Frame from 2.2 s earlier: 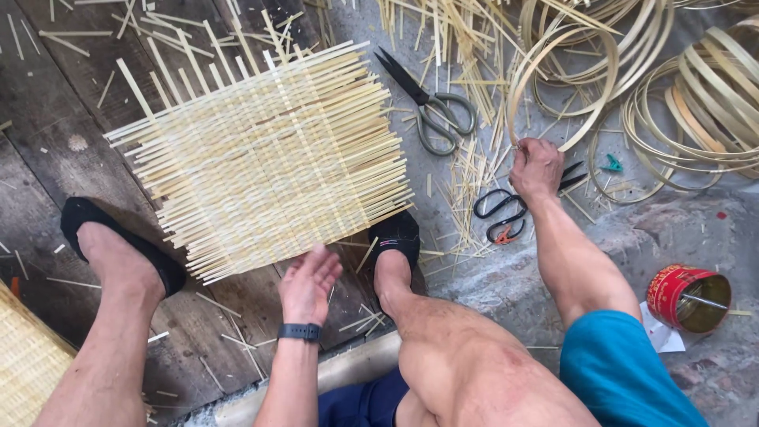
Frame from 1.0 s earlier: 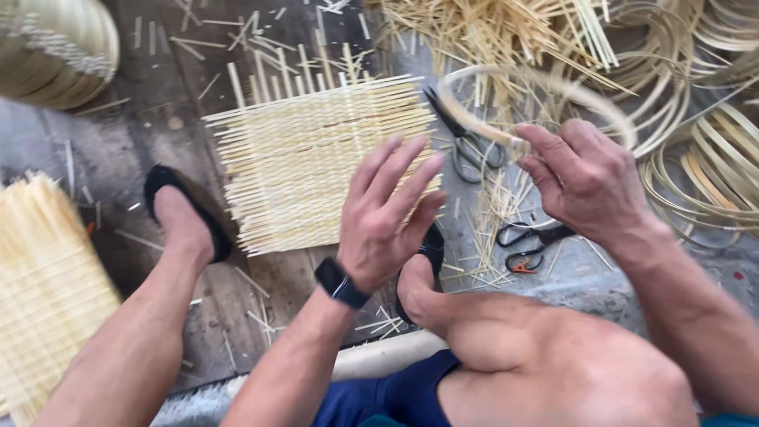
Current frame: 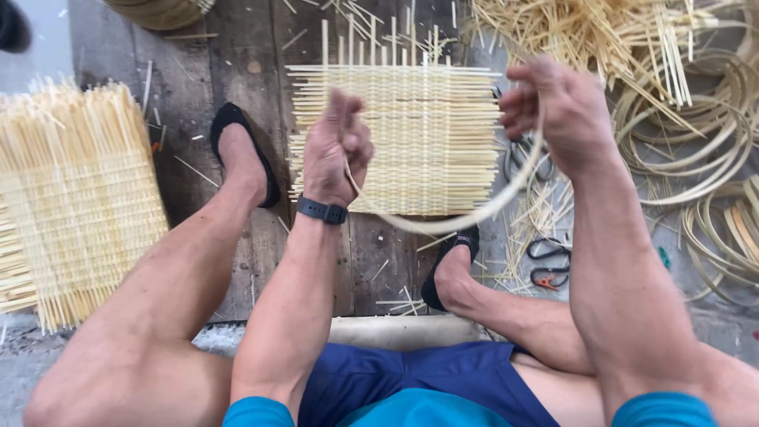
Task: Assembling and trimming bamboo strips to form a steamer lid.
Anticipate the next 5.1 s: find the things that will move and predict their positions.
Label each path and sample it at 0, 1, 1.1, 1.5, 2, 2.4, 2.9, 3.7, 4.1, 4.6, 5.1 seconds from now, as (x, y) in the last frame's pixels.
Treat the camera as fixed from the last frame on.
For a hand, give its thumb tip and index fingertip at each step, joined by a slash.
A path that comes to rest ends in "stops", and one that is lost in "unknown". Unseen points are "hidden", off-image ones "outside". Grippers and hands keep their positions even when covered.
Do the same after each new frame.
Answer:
woven bamboo mat: (397, 139) (397, 139) (397, 139) (397, 139) (397, 139) (397, 139) (397, 139) (402, 124) (394, 120) (388, 130) (383, 134)
bamboo hoop: (445, 154) (387, 107) (387, 113) (379, 132) (381, 135) (384, 139) (382, 138) (397, 140) (394, 128) (388, 134) (382, 137)
left hand: (344, 99)/(377, 115) (294, 99)/(309, 89) (306, 105)/(311, 99) (320, 138)/(313, 132) (325, 145)/(319, 139) (324, 145)/(317, 138) (323, 148)/(316, 143) (386, 77)/(386, 84) (391, 73)/(385, 80) (384, 66)/(368, 97) (342, 73)/(338, 113)
right hand: (515, 84)/(496, 91) (462, 117)/(469, 99) (452, 119)/(458, 100) (441, 133)/(444, 113) (442, 133)/(445, 125) (444, 132)/(448, 123) (442, 131)/(448, 128) (370, 188)/(366, 152) (396, 77)/(394, 73) (424, 72)/(430, 84) (426, 83)/(422, 110)

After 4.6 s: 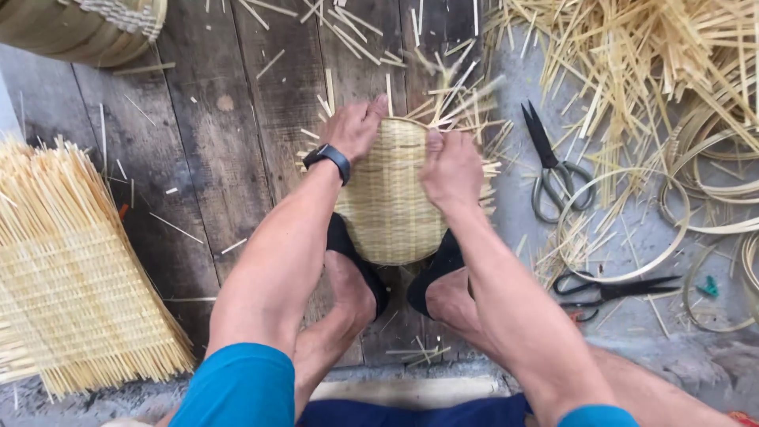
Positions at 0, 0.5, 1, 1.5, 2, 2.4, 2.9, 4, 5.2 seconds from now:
woven bamboo mat: (394, 190) (387, 186) (399, 183) (398, 186) (404, 174) (413, 160) (409, 172) stops
bamboo hoop: (394, 190) (387, 186) (399, 185) (397, 198) (405, 180) (413, 163) (413, 179) (419, 183) (411, 182)
round wooden mold with handle: hidden hidden hidden (397, 195) (405, 179) (414, 164) (413, 177) (419, 183) (411, 182)
gray-handled scissors: (554, 168) (554, 168) (554, 168) (554, 168) (538, 168) (539, 176) (531, 221) (508, 149) (506, 157)
left hand: (386, 96)/(367, 131) (330, 113)/(331, 154) (386, 143)/(342, 145) (395, 267)/(401, 251) (417, 233)/(433, 160) (436, 197)/(423, 135) (448, 194)/(420, 138) (433, 210)/(426, 150) (435, 217)/(426, 158)
right hand: (440, 118)/(448, 125) (442, 119)/(437, 144) (629, 103)/(598, 114) (497, 227)/(494, 223) (530, 193)/(559, 168) (525, 206)/(544, 200) (504, 231)/(535, 215) (499, 169)/(523, 150) (519, 164)/(529, 162)

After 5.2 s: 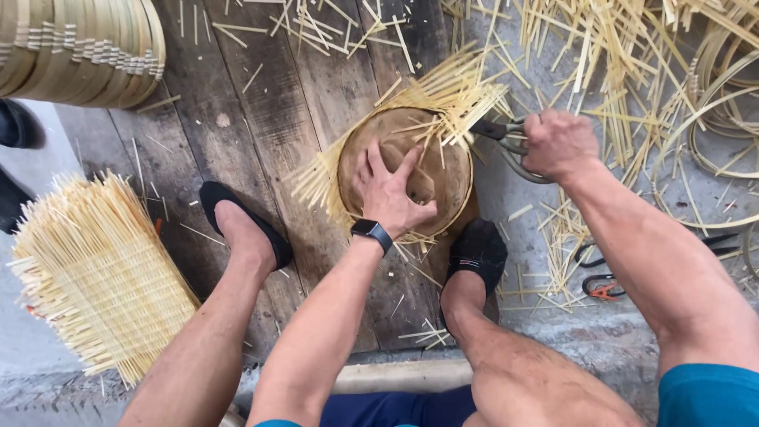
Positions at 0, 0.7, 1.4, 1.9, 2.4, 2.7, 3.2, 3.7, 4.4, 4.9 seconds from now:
woven bamboo mat: (403, 166) (422, 164) (420, 162) (423, 174) (412, 167) (411, 168) (414, 173) (404, 178) (404, 176) (399, 174)
bamboo hoop: (404, 173) (423, 167) (421, 168) (424, 180) (412, 173) (413, 172) (415, 178) (404, 180) (404, 176) (399, 174)
round wooden mold with handle: (404, 173) (423, 167) (421, 167) (424, 178) (414, 172) (413, 171) (415, 178) (405, 180) (404, 177) (400, 175)
gray-handled scissors: (508, 135) (517, 160) (512, 138) (502, 137) (513, 133) (483, 127) (484, 132) (499, 142) (511, 159) (501, 151)
left hand: (434, 205)/(417, 148) (438, 214)/(449, 154) (447, 199)/(406, 125) (438, 214)/(426, 128) (426, 201)/(398, 135) (419, 206)/(402, 132) (411, 210)/(418, 139) (402, 220)/(428, 152) (449, 186)/(382, 136) (440, 190)/(398, 134)
right hand: (532, 140)/(545, 137) (514, 161)/(549, 148) (537, 147)/(543, 138) (528, 144)/(538, 131) (512, 163)/(523, 145) (510, 147)/(525, 130) (510, 139)/(520, 122) (520, 122)/(517, 129) (521, 148)/(533, 139) (502, 145)/(523, 127)

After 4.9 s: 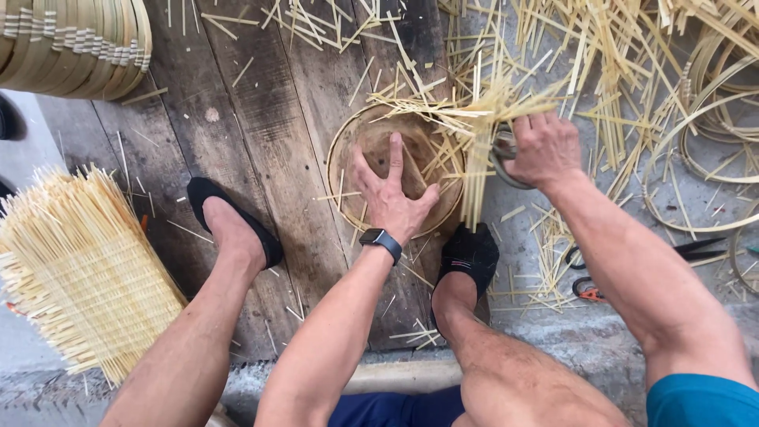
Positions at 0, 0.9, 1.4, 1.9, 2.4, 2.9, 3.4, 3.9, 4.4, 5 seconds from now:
woven bamboo mat: (396, 170) (393, 177) (394, 178) (392, 181) (394, 181) (402, 182) (411, 180) (405, 187) (405, 188) (397, 176)
bamboo hoop: (396, 170) (393, 177) (394, 178) (392, 181) (394, 181) (402, 182) (411, 180) (405, 187) (405, 188) (397, 176)
round wooden mold with handle: (397, 171) (393, 177) (395, 178) (393, 181) (395, 181) (402, 183) (412, 184) (406, 187) (407, 187) (398, 174)
gray-handled scissors: (500, 147) (481, 136) (474, 140) (461, 136) (558, 95) (567, 134) (562, 154) stops
left hand: (438, 187)/(396, 129) (408, 216)/(426, 153) (407, 207)/(399, 134) (394, 218)/(416, 152) (387, 217)/(418, 160) (390, 117)/(381, 108) (434, 113)/(416, 114) (342, 173)/(338, 174) (342, 187)/(347, 185) (374, 227)/(378, 221)
right hand: (502, 141)/(523, 123) (507, 155)/(512, 136) (500, 138)/(512, 127) (502, 142)/(516, 134) (546, 83)/(567, 99) (532, 171)/(552, 156) (474, 170)/(482, 172) (514, 167)/(517, 162) (468, 206)/(468, 199) (453, 212)/(453, 208)

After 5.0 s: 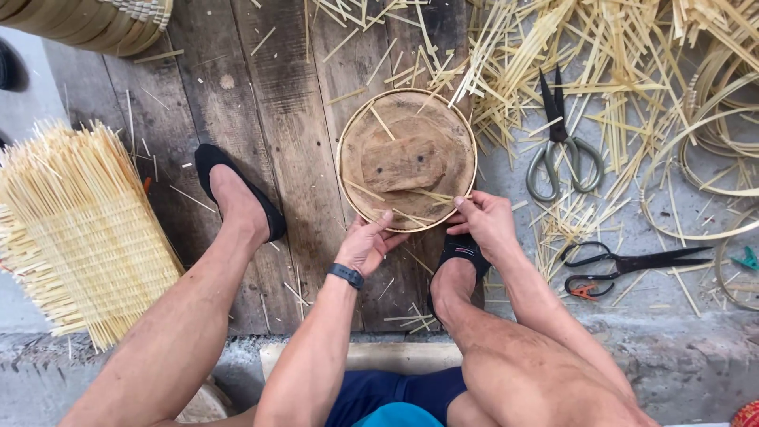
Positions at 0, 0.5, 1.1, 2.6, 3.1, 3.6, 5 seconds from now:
woven bamboo mat: (407, 160) (412, 150) (335, 155) hidden hidden hidden hidden
bamboo hoop: (407, 160) (412, 153) (335, 155) hidden hidden hidden hidden
round wooden mold with handle: (407, 160) (424, 168) (461, 190) (409, 175) (409, 171) hidden hidden
woven bamboo mat: (85, 235) (85, 235) (85, 235) (108, 236) (78, 186) (387, 158) (404, 139)
left hand: (380, 209)/(384, 204) (395, 180)/(375, 149) (266, 175)/(288, 173) (181, 235)/(119, 232) (107, 222)/(101, 228) (399, 256)/(412, 224) (404, 221)/(416, 170)
right hand: (459, 198)/(458, 196) (402, 212)/(441, 150) (455, 231)/(484, 173) (448, 224)/(441, 209) (480, 206)/(476, 199) (488, 183)/(486, 172) (608, 151)/(615, 144)

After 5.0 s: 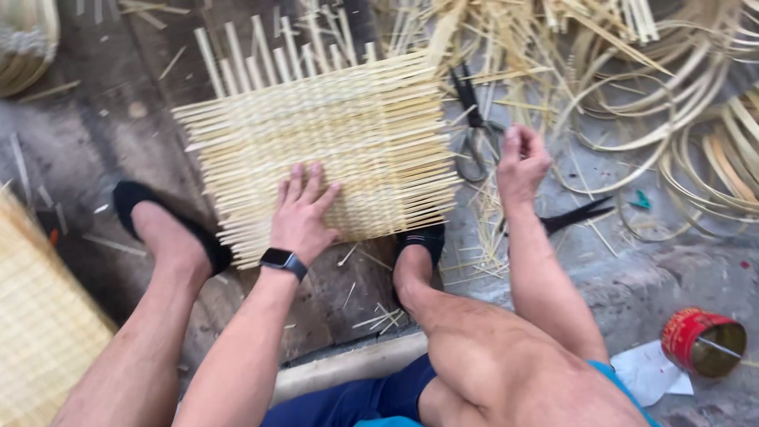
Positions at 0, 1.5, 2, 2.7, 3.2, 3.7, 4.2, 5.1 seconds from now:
woven bamboo mat: (320, 154) (323, 173) (323, 173) (323, 173) (323, 173) (323, 173) (323, 173) (319, 141)
bamboo hoop: hidden (408, 341) (336, 199) (323, 171) (320, 155) (333, 156) stops
left hand: (338, 235)/(339, 183) (263, 191)/(311, 249) (171, 174)/(202, 207) (248, 183)/(241, 176) (251, 177)/(244, 173) (267, 181)/(258, 179) (273, 185)/(265, 183) (308, 98)/(306, 95)
right hand: (503, 138)/(508, 131) (351, 250)/(347, 236) (491, 133)/(446, 160) (392, 151)/(388, 129) (388, 132)/(389, 118) (396, 132)/(399, 124) (397, 138)/(403, 127) (319, 243)/(301, 193)

